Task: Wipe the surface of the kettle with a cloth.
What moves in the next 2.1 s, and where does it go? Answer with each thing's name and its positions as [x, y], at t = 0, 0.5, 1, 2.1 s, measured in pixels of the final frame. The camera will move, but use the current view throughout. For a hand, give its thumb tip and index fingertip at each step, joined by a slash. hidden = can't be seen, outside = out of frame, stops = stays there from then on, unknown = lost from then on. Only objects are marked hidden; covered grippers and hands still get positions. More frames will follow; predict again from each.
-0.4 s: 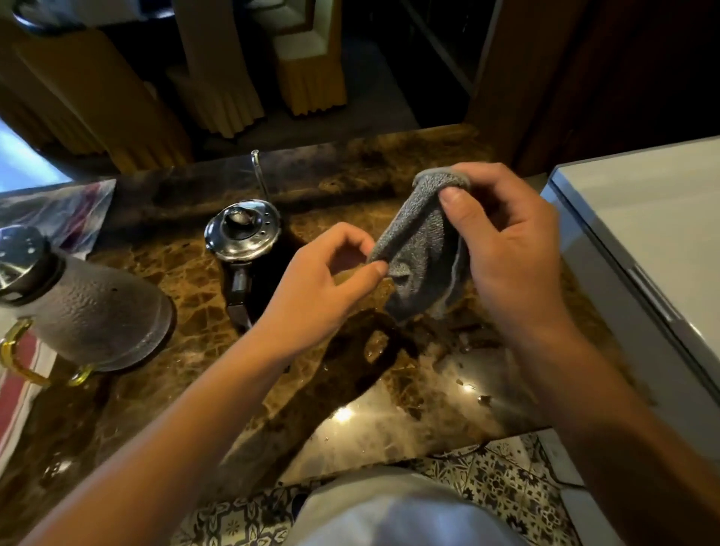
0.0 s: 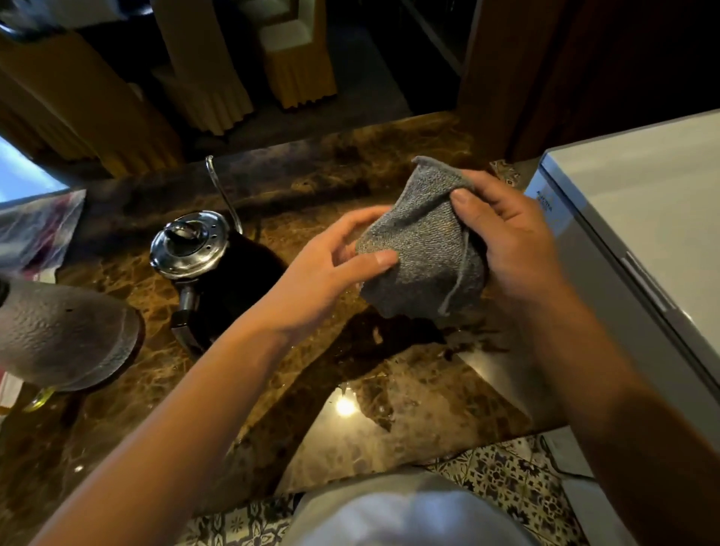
gray cloth: [424, 242] [438, 267] [463, 252] [424, 259]
left hand: [389, 259]/[398, 222] [411, 243]/[404, 248] [428, 217]/[422, 214] [264, 150]/[256, 129]
right hand: [452, 192]/[432, 171] [472, 254]/[484, 254] [500, 193]/[491, 192] [358, 143]/[351, 139]

